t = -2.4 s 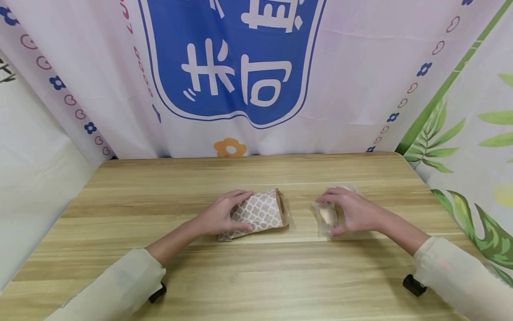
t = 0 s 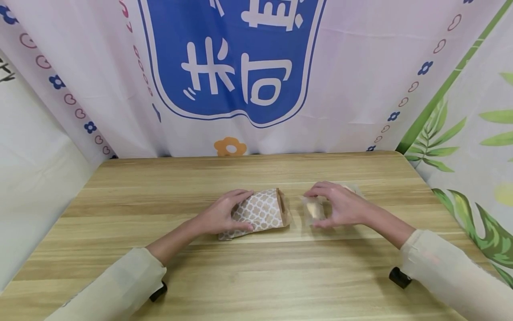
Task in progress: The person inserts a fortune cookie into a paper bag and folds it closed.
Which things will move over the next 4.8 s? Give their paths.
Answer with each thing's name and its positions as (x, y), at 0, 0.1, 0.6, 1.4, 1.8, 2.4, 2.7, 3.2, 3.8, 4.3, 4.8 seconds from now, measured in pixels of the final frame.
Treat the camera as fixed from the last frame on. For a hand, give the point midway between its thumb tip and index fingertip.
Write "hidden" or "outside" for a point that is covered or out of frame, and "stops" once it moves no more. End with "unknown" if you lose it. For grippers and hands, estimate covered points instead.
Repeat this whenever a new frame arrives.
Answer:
fortune cookie in clear wrapper: (313, 210) (312, 210) (309, 207) (302, 202) (300, 202) (297, 200) (295, 200) (292, 203) (290, 205) stops
right hand: (301, 211) (300, 210) (297, 208) (291, 202) (289, 202) (287, 199) (287, 200) (284, 201) (281, 205) stops

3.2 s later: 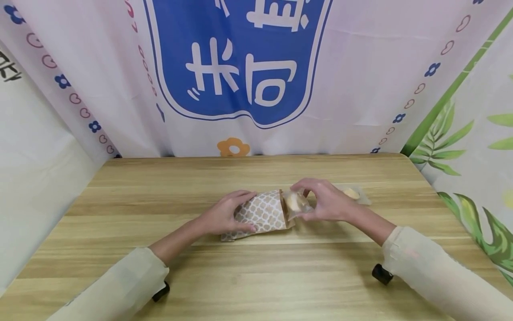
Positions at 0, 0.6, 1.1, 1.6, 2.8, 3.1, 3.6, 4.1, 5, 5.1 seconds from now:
fortune cookie in clear wrapper: (295, 204) (293, 207) (291, 208) (289, 208) (288, 207) (287, 208) (285, 209) hidden hidden hidden
right hand: (287, 203) (284, 206) (285, 206) (284, 207) (282, 208) (280, 210) (278, 208) stops

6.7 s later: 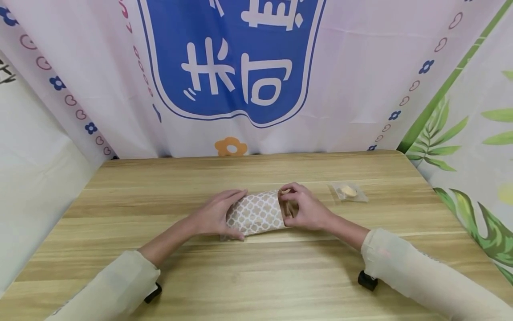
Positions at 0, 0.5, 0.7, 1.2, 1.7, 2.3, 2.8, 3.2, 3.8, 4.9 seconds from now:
right hand: (275, 211) (274, 209) (274, 209) (283, 205) (301, 197) (316, 189) (328, 185) (328, 188) stops

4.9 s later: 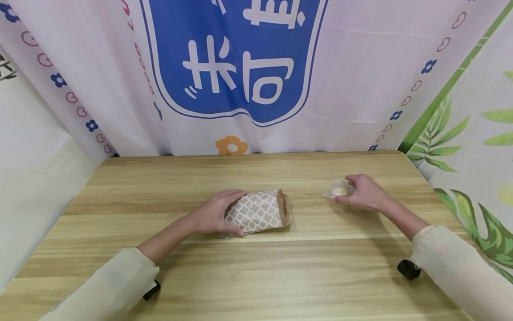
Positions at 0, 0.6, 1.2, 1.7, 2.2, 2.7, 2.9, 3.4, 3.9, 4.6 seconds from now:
fortune cookie in clear wrapper: (340, 191) (340, 192) (336, 193) (329, 194) (324, 194) (319, 196) (318, 196) (313, 199) (305, 202) (297, 207)
right hand: (332, 187) (331, 189) (327, 189) (321, 190) (317, 190) (312, 195) (310, 197) (307, 198) (300, 202) (291, 206)

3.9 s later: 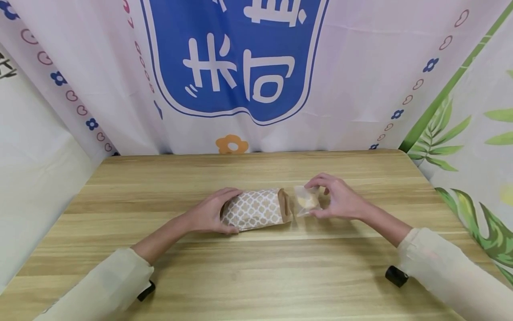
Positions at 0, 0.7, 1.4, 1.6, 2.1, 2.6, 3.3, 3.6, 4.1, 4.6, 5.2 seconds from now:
fortune cookie in clear wrapper: (306, 202) (298, 206) (294, 206) (294, 204) (298, 205) (295, 204) (288, 206) (285, 204) (287, 205) stops
right hand: (301, 201) (292, 205) (286, 204) (287, 203) (291, 203) (287, 203) (278, 205) (276, 204) (282, 203) (285, 205) (289, 206)

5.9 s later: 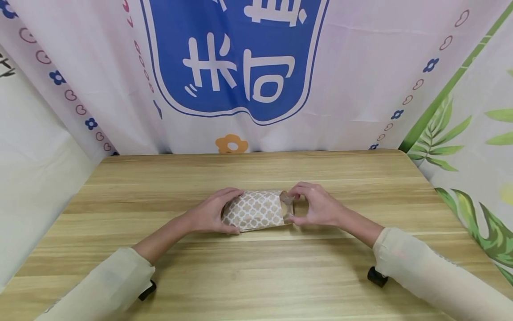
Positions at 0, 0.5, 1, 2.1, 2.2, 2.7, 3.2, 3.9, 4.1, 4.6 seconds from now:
right hand: (281, 208) (278, 207) (277, 207) (278, 206) (279, 206) (279, 206) (276, 206) (274, 205) (276, 205) (288, 197)

